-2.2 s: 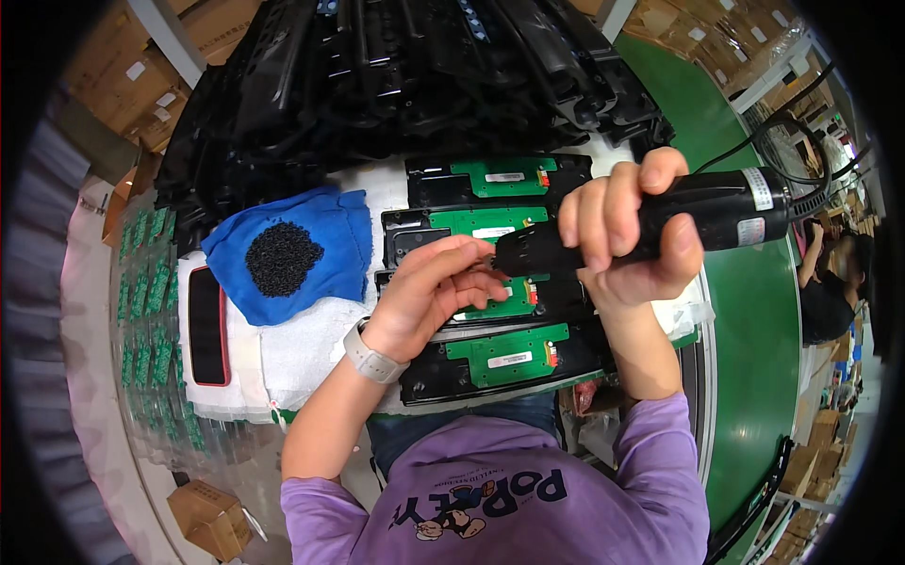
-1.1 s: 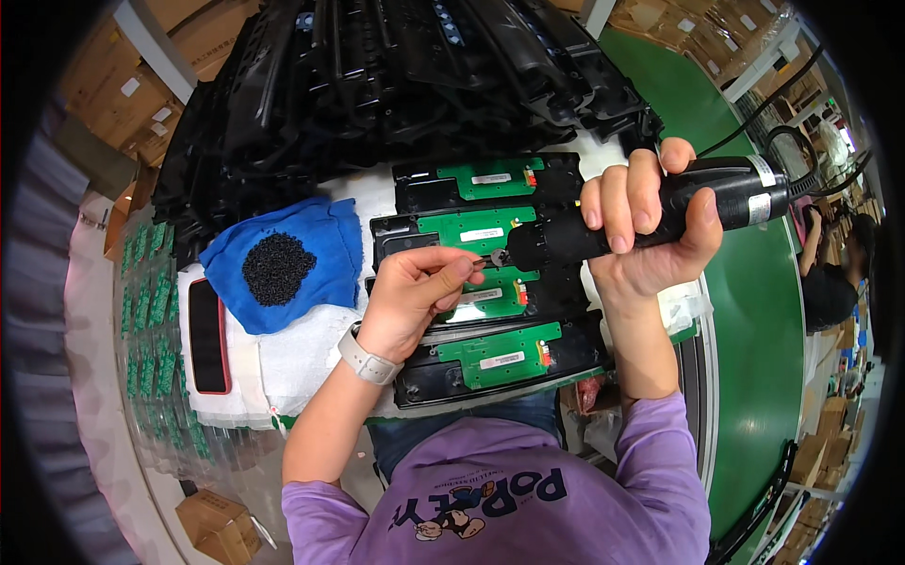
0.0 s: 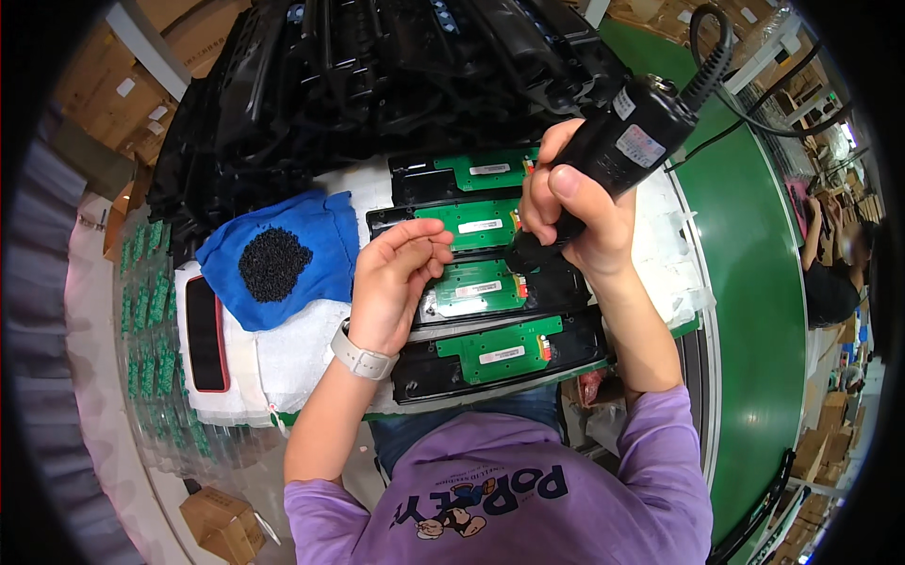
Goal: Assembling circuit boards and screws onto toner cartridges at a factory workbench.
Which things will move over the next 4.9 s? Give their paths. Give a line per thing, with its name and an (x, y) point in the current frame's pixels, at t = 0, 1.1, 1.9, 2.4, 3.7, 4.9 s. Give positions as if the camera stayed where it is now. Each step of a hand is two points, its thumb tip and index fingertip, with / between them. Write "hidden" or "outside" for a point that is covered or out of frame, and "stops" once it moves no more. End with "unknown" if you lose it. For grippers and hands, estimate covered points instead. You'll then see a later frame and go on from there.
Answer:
black electric screwdriver: (601, 167) (630, 180) (646, 194) (652, 178) (667, 191) (661, 208)
left hand: (428, 239)/(443, 225) (458, 246)/(466, 243) (479, 276)/(483, 268) (463, 265)/(472, 261) (460, 253)/(470, 246) (479, 273)/(479, 279)
right hand: (561, 171)/(551, 152) (628, 180)/(595, 153) (688, 159)/(644, 135) (664, 144)/(632, 137) (609, 212)/(600, 173) (707, 183)/(671, 151)

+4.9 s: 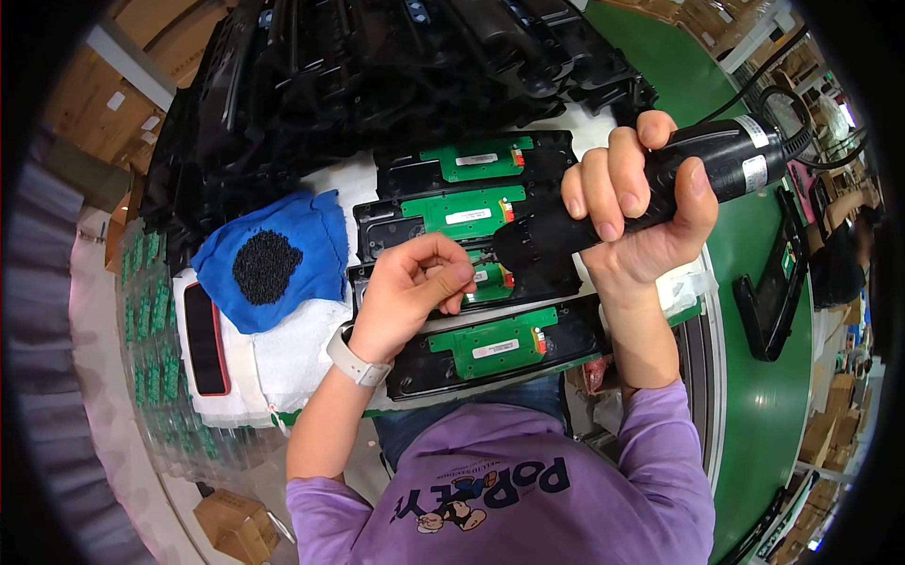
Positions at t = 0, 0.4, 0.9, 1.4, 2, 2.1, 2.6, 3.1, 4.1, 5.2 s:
black electric screwdriver: (651, 191) (632, 188) (604, 184) (586, 228) (652, 194) (653, 195) (631, 186) (626, 179) (549, 216) (557, 218)
left hand: (467, 266)/(468, 271) (471, 269)/(468, 265) (422, 241)/(430, 220) (425, 231)/(443, 232) (468, 269)/(464, 266) (469, 270)/(464, 269) (465, 259)/(466, 263) (465, 262)/(471, 272) (410, 234)/(428, 221) (406, 227)/(435, 222)
right hand: (700, 162)/(658, 128) (670, 143)/(632, 123) (534, 232)/(533, 191) (493, 291)/(506, 243) (722, 173)/(670, 134) (719, 176)/(669, 138) (691, 143)/(645, 121) (685, 131)/(634, 104) (456, 292)/(463, 232) (464, 285)/(477, 240)

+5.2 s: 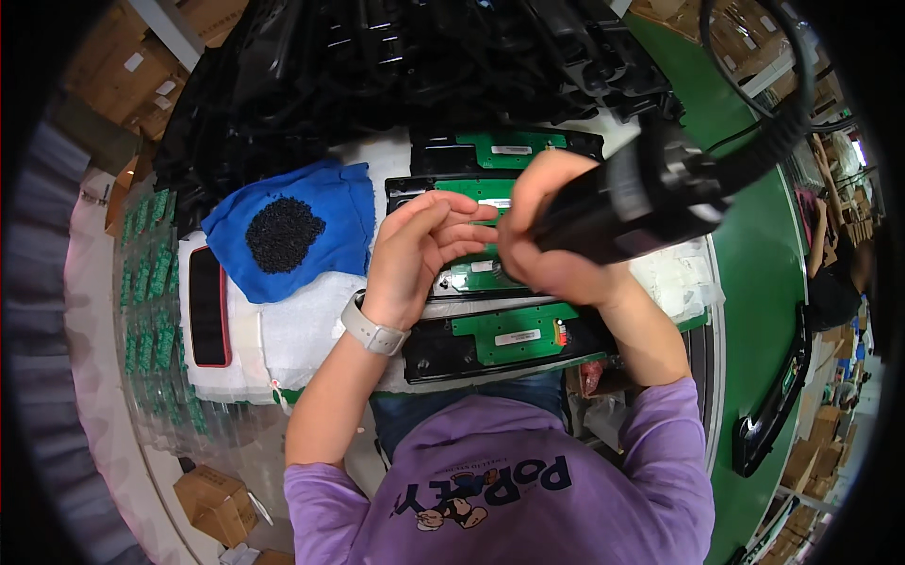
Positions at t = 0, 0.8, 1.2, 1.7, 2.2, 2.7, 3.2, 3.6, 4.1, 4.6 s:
black electric screwdriver: (611, 205) (675, 183) (686, 187) (691, 185) (625, 147) (483, 136) (439, 133) (430, 137) (519, 112) (638, 214)
left hand: (441, 204)/(470, 203) (495, 249)/(498, 252) (484, 240)/(494, 226) (492, 256)/(497, 241) (384, 197)/(369, 158) (266, 224)/(258, 223) (282, 215)/(279, 212) (305, 206)/(318, 202) (339, 230)/(351, 227) (417, 301)/(427, 286)
right hand: (517, 260)/(532, 218) (730, 164)/(690, 131) (734, 165)/(700, 135) (724, 165)/(693, 138) (593, 125)/(557, 110) (405, 171)/(414, 144) (369, 192)/(396, 181) (368, 202)/(387, 184) (431, 191)/(415, 135) (761, 225)/(653, 130)

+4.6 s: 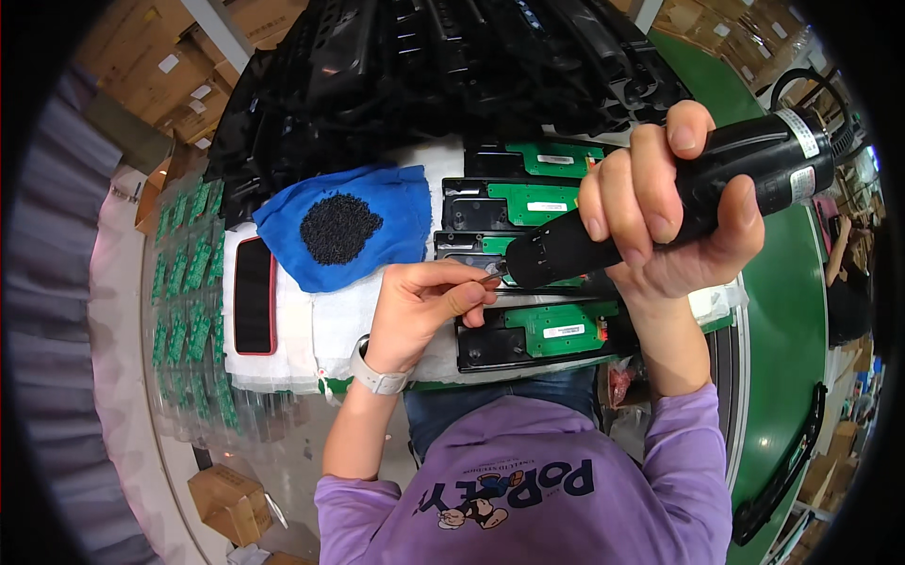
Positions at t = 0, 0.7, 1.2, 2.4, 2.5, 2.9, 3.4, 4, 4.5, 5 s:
black electric screwdriver: (679, 194) (667, 197) (614, 184) (672, 240) (673, 242) (669, 242) (690, 235) (647, 234) (691, 243) (697, 293)
left hand: (479, 290)/(489, 277) (477, 287)/(484, 281) (465, 275)/(475, 266) (493, 313)/(494, 297) (496, 316)/(496, 299) (502, 318)/(499, 301) (531, 339)/(535, 322) (530, 341)/(540, 325) (534, 337)/(533, 324) (545, 363)/(543, 350)
right hand: (765, 197)/(686, 133) (677, 190)/(631, 159) (554, 195)/(549, 186) (737, 230)/(673, 183) (732, 228)/(675, 185) (716, 198)/(679, 176) (694, 235)/(651, 199) (554, 301)/(572, 261) (708, 269)/(662, 221) (769, 306)/(725, 264)

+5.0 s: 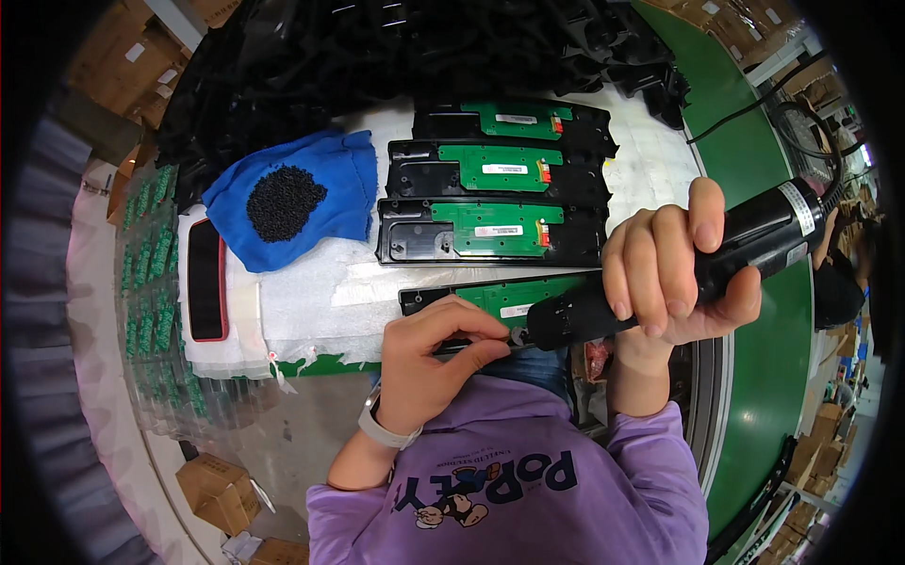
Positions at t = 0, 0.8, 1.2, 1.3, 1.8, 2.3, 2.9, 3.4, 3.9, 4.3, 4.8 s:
black electric screwdriver: (679, 268) (701, 229) (676, 214) (669, 210) (694, 213) (712, 269) (683, 254) (662, 215) (699, 242) (698, 254) (684, 260)
left hand: (501, 343)/(499, 329) (280, 198)/(259, 190) (277, 187)/(268, 191) (276, 185)/(269, 189) (353, 204)/(353, 206) (447, 248)/(462, 256) (460, 283)/(470, 268) (475, 300)/(482, 279) (466, 296)/(470, 282) (463, 289)/(470, 273) (451, 281)/(461, 269)
right hand: (768, 290)/(715, 235) (669, 244)/(646, 193) (598, 244)/(611, 219) (585, 247)/(601, 224) (665, 249)/(631, 193) (790, 306)/(756, 220) (767, 288)/(719, 201) (741, 204)/(679, 150) (661, 267)/(649, 211) (626, 284)/(623, 223) (552, 294)/(596, 254)

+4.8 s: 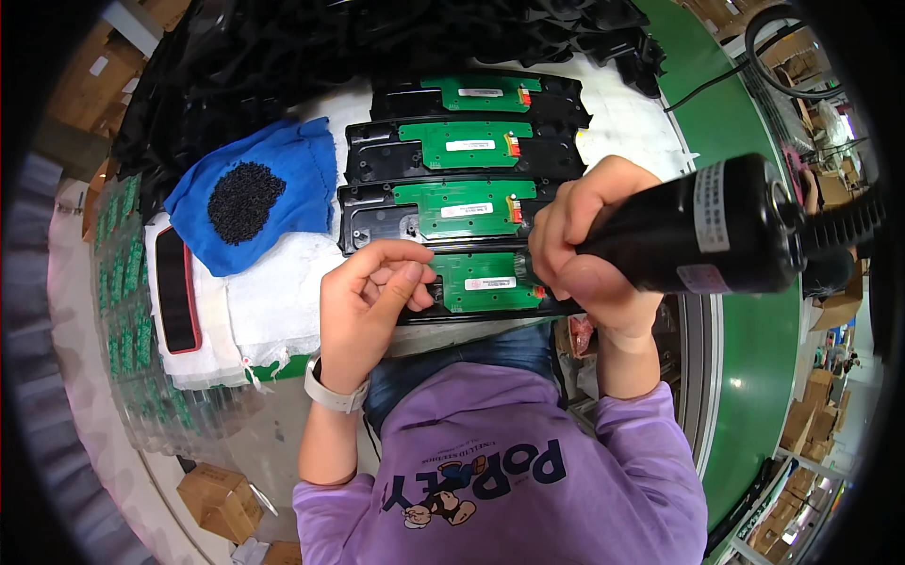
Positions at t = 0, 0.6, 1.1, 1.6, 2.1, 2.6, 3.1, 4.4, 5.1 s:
black electric screwdriver: (672, 233) (662, 213) (643, 222) (649, 196) (616, 214) (617, 200) (620, 216) (572, 188) (537, 189)
left hand: (417, 268)/(427, 255) (412, 279)/(415, 260) (416, 283)/(418, 263) (389, 260)/(398, 246) (407, 263)/(419, 264) (419, 281)/(419, 261) (423, 297)/(424, 278) (441, 335)/(428, 318) (458, 370)/(445, 341)
right hand: (524, 277)/(571, 230) (762, 217)/(709, 133) (741, 233)/(672, 144) (677, 208)/(613, 145) (483, 270)/(505, 203) (559, 262)/(527, 177) (723, 209)/(632, 144) (608, 155)/(528, 131) (478, 209)/(446, 177)

